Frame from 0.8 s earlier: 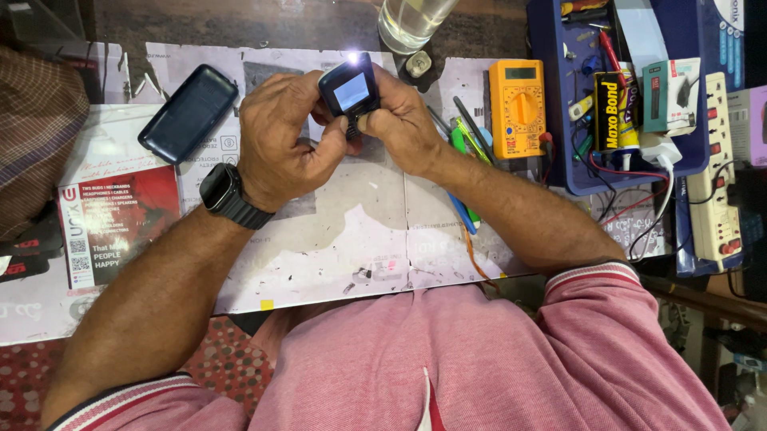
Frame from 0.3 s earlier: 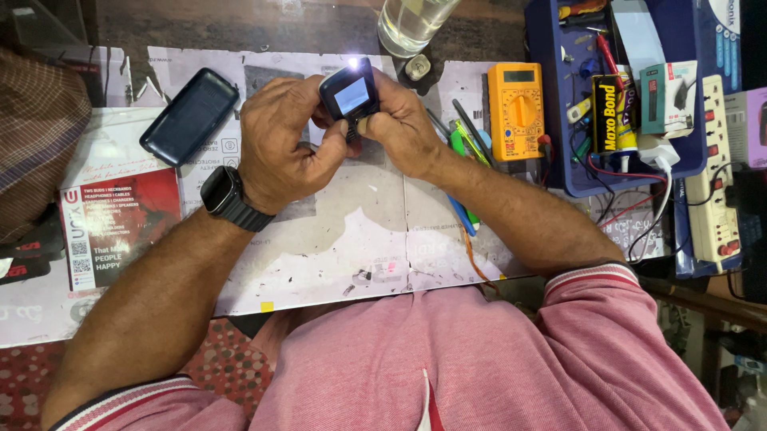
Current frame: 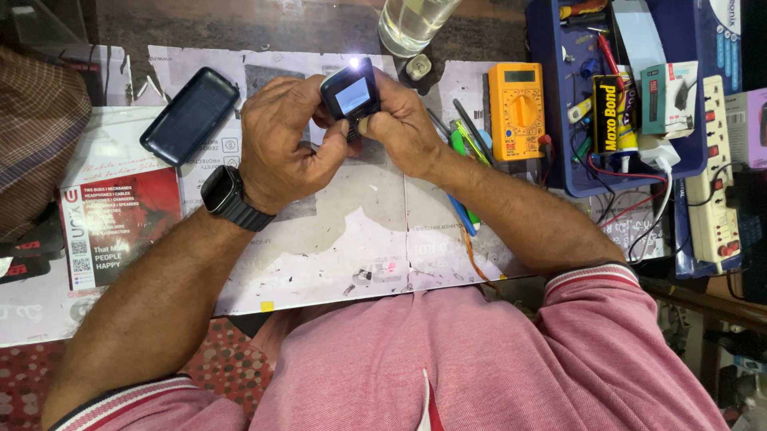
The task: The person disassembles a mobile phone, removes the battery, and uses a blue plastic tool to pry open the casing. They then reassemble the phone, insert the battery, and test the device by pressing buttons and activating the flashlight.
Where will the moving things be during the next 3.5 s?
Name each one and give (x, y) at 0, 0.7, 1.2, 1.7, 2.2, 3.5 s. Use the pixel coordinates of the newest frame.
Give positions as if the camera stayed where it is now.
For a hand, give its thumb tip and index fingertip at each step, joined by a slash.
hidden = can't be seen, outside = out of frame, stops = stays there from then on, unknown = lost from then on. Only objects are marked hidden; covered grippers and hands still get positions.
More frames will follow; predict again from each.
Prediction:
left hand: (338, 122)/(340, 81) (342, 123)/(339, 84) (343, 125)/(338, 87) (341, 121)/(339, 92) (340, 121)/(340, 94) (330, 89)/(324, 105)
right hand: (370, 128)/(339, 93) (369, 121)/(343, 96) (371, 123)/(344, 97) (361, 125)/(348, 102) (362, 127)/(347, 103) (358, 115)/(339, 93)

